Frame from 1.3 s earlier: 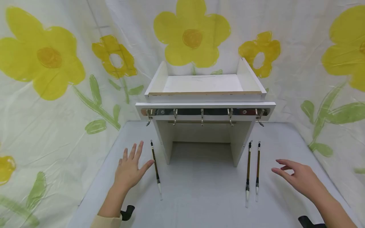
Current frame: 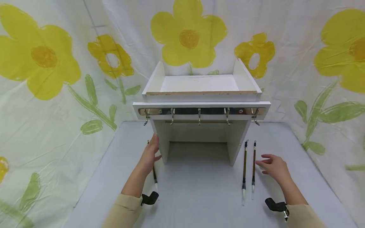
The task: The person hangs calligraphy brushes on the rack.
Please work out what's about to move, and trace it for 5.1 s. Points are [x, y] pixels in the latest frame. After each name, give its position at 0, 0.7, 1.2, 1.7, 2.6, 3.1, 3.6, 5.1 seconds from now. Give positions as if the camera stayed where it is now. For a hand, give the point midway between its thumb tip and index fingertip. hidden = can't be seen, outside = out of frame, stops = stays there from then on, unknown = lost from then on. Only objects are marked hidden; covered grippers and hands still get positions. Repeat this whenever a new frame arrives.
brown calligraphy brush: [254, 167] [254, 167] [257, 167] [258, 163] [262, 155] [264, 153] [266, 153] [254, 153]
right hand: [257, 160] [252, 162] [256, 163] [254, 162] [258, 151] [261, 148] [262, 149] [251, 152]

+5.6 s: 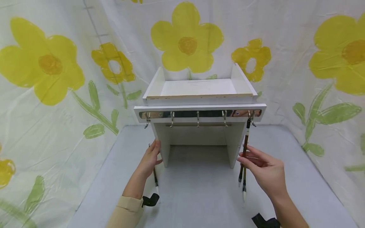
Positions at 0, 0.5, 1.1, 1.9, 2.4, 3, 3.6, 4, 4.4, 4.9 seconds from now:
brown calligraphy brush: [244, 154] [237, 156] [231, 160] [227, 156] [225, 148] [221, 146] stops
right hand: [241, 154] [232, 158] [226, 162] [222, 156] [219, 154] [231, 153] [247, 153] [247, 154] [245, 158] [244, 162]

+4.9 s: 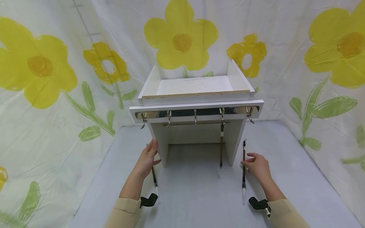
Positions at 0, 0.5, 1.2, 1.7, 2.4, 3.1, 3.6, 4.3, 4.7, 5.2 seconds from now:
long brown calligraphy brush: [244, 170] [244, 169] [245, 167] [249, 163] [252, 159] [252, 155] [255, 152] [257, 149] [242, 152] [223, 160]
right hand: [243, 159] [242, 161] [243, 160] [245, 156] [247, 150] [247, 149] [250, 147] [250, 147] [235, 152] [216, 159]

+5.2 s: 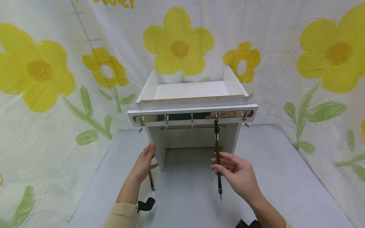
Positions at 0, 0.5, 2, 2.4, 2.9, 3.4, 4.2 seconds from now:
long brown calligraphy brush: [218, 160] [209, 167] [191, 153] stops
right hand: [213, 161] [200, 169] [198, 164] [212, 157] [240, 138] [235, 136] [234, 135]

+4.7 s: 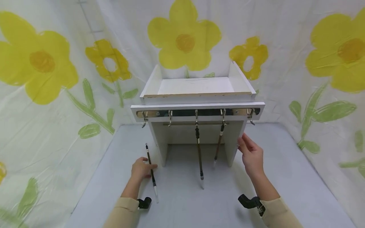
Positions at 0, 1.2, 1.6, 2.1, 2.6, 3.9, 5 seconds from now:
brown calligraphy brush: hidden [146, 172] [144, 164] [141, 157] [136, 147] [170, 164] [173, 162]

